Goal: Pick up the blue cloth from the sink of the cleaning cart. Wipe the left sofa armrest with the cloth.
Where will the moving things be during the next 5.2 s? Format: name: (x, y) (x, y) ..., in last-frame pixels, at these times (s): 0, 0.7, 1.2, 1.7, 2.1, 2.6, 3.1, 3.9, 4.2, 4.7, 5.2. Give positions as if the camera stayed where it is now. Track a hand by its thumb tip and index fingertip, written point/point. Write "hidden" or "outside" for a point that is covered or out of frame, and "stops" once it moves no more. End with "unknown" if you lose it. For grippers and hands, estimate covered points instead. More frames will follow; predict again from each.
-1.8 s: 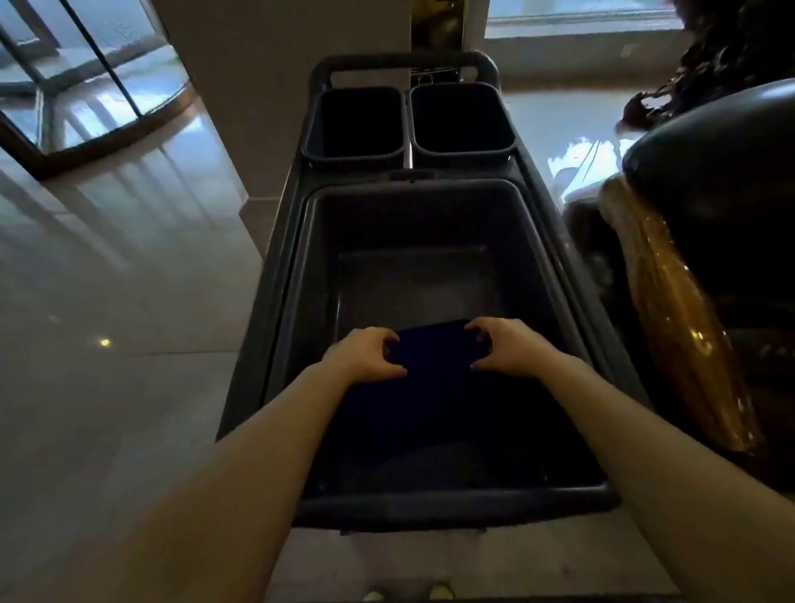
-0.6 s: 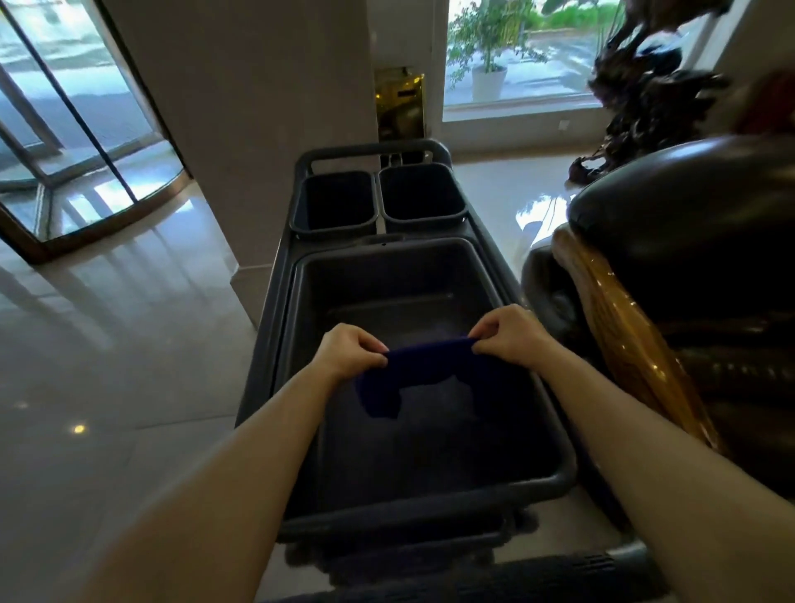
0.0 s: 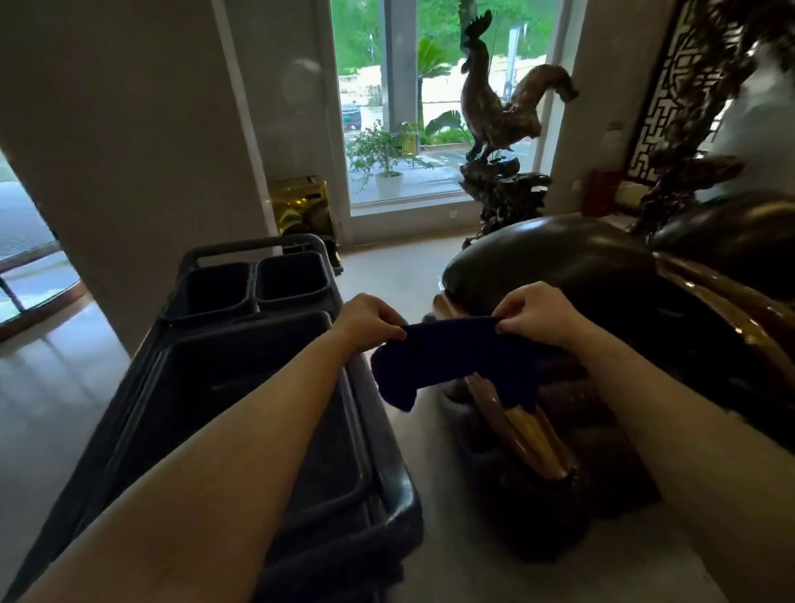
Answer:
blue cloth: (452, 351) (591, 387) (566, 393) (517, 374) (506, 376) (491, 362) (461, 327) (502, 377) (513, 392) (497, 364) (507, 380)
left hand: (400, 335)/(402, 327) (551, 381)/(552, 378) (538, 393)/(538, 391) (498, 373)/(496, 371) (491, 370)/(481, 360) (489, 365)/(477, 355) (460, 327)/(451, 318) (501, 386)/(492, 372) (510, 401)/(500, 384) (490, 369)/(483, 353) (500, 381)/(497, 372)
right hand: (496, 330)/(488, 322) (617, 372)/(618, 365) (582, 383)/(580, 376) (531, 365)/(528, 362) (514, 371)/(513, 358) (495, 362)/(497, 348) (463, 326)/(463, 314) (506, 384)/(505, 363) (514, 399)/(517, 375) (504, 359)/(501, 346) (518, 379)/(512, 369)

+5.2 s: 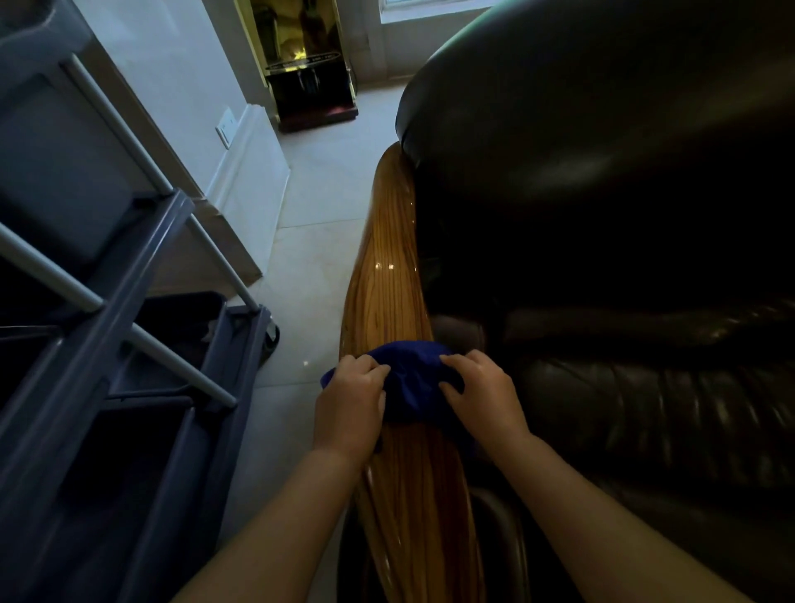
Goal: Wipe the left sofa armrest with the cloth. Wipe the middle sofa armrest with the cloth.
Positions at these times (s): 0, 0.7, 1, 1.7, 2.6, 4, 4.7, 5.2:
blue cloth: (411, 378) (433, 518) (580, 364) hidden hidden outside outside outside
left hand: (384, 380)/(389, 355) (358, 470)/(378, 459) (417, 306)/(454, 290) unknown
right hand: (442, 379)/(441, 349) (492, 466)/(481, 470) (690, 296)/(746, 283) unknown

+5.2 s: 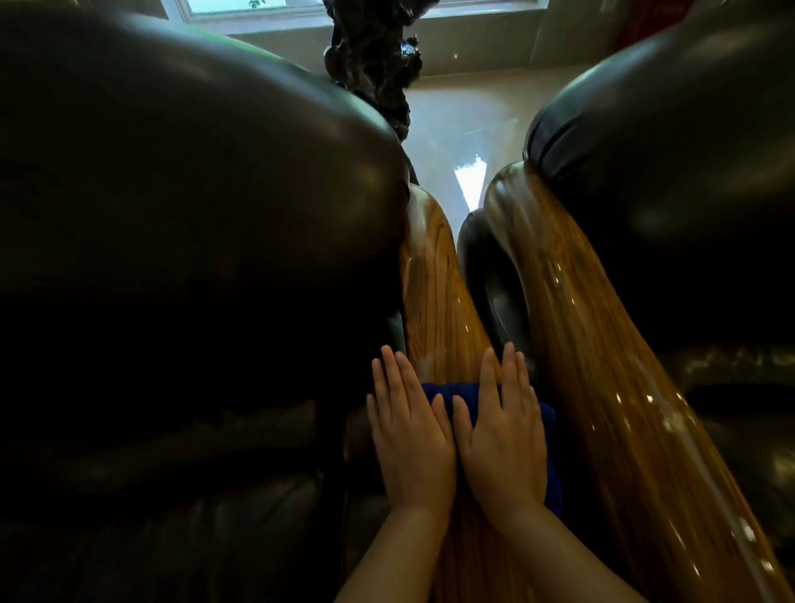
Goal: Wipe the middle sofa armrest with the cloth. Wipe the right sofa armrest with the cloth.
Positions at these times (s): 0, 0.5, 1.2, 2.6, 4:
blue cloth: (452, 408) (426, 269) (462, 480) (436, 283) hidden
left hand: (436, 396)/(399, 357) (415, 264)/(383, 239) (443, 478)/(425, 428) (423, 288)/(410, 253) unknown
right hand: (457, 395)/(490, 354) (427, 259)/(453, 227) (463, 467)/(488, 410) (446, 262)/(465, 231) unknown

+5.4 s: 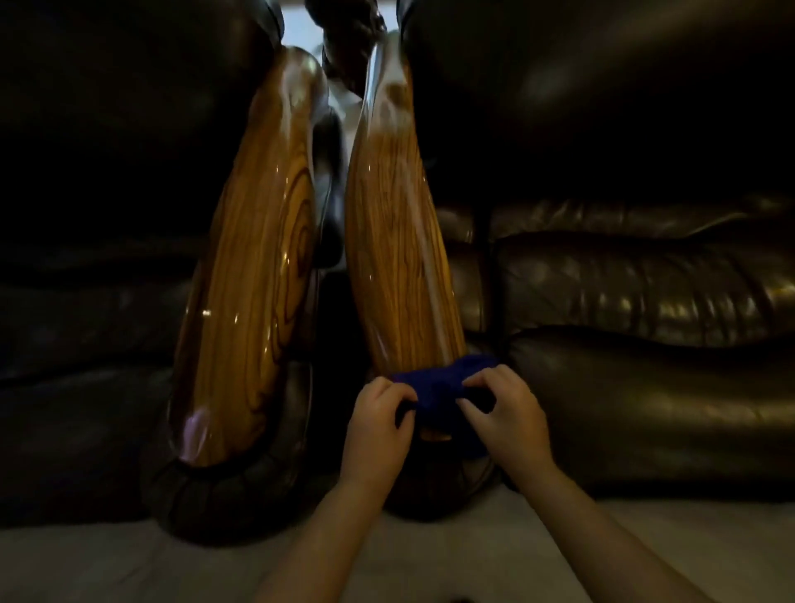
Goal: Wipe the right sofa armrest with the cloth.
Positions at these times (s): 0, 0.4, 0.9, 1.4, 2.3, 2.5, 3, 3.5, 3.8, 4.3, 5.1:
blue cloth: (439, 393) (435, 400) (433, 359) (407, 249) (391, 128) (391, 125) (412, 244) (392, 110) (388, 79) (384, 139) (428, 72)
left hand: (413, 409)/(420, 396) (413, 395)/(389, 358) (414, 352)/(378, 321) (390, 242)/(363, 217) (377, 111)/(358, 96) (378, 116)/(358, 94) (402, 250)/(383, 213) (382, 96)/(363, 76) (377, 70)/(357, 49) (367, 146)/(371, 120) (367, 53)/(372, 33)
right hand: (457, 402)/(463, 388) (455, 386)/(483, 346) (437, 344)/(473, 305) (413, 228)/(445, 196) (397, 107)/(425, 88) (397, 111)/(421, 92) (417, 245)/(451, 204) (396, 92)/(424, 71) (394, 65)/(418, 42) (400, 131)/(400, 117) (485, 42)/(476, 9)

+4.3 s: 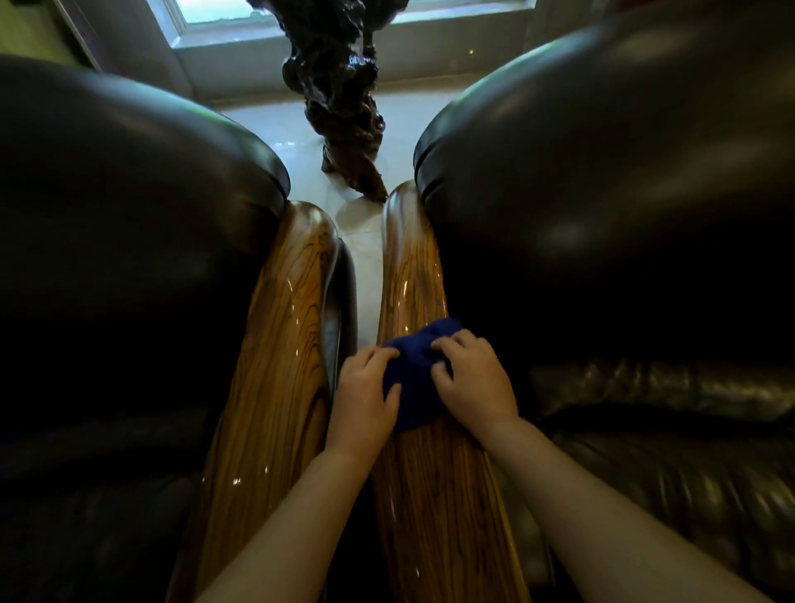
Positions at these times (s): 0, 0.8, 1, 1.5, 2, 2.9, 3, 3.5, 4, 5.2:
blue cloth: (416, 373) (540, 537) hidden hidden hidden hidden hidden hidden outside outside
left hand: (397, 385)/(400, 352) (442, 502)/(448, 469) unknown
right hand: (435, 364)/(432, 342) (620, 480)/(613, 460) unknown

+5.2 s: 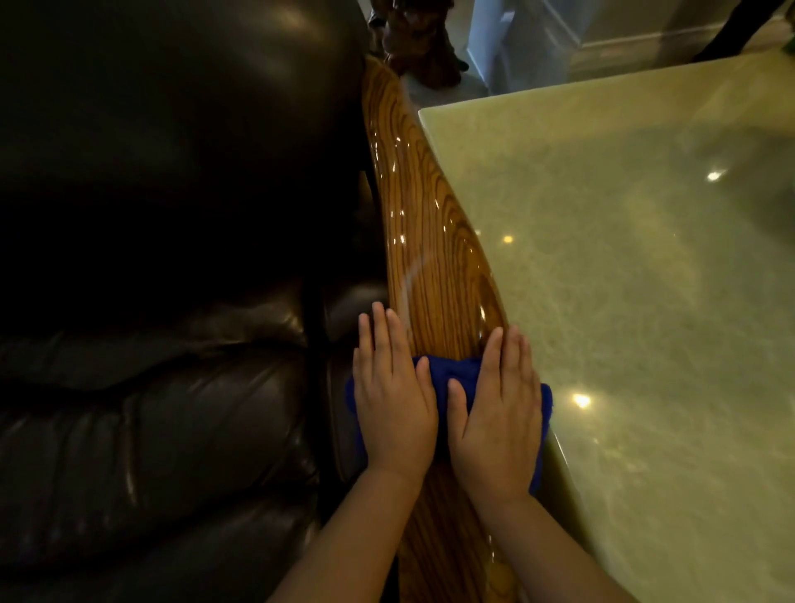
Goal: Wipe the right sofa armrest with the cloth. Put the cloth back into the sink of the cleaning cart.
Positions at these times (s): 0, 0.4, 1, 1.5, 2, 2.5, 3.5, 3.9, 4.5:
blue cloth: (445, 393) (434, 258) (417, 195) (430, 296) (413, 192) (402, 160) (454, 429) (567, 420) hidden
left hand: (420, 350)/(386, 307) (409, 223)/(382, 185) (397, 176)/(351, 146) (420, 302)/(368, 257) (405, 191)/(372, 142) (394, 167)/(368, 125) (422, 434)/(427, 401) (484, 412)/(486, 343) unknown
right hand: (455, 369)/(498, 323) (437, 231)/(473, 194) (422, 182)/(454, 150) (441, 311)/(462, 259) (416, 196)/(433, 157) (411, 159)/(417, 131) (491, 400)/(479, 382) (671, 367)/(632, 345) unknown

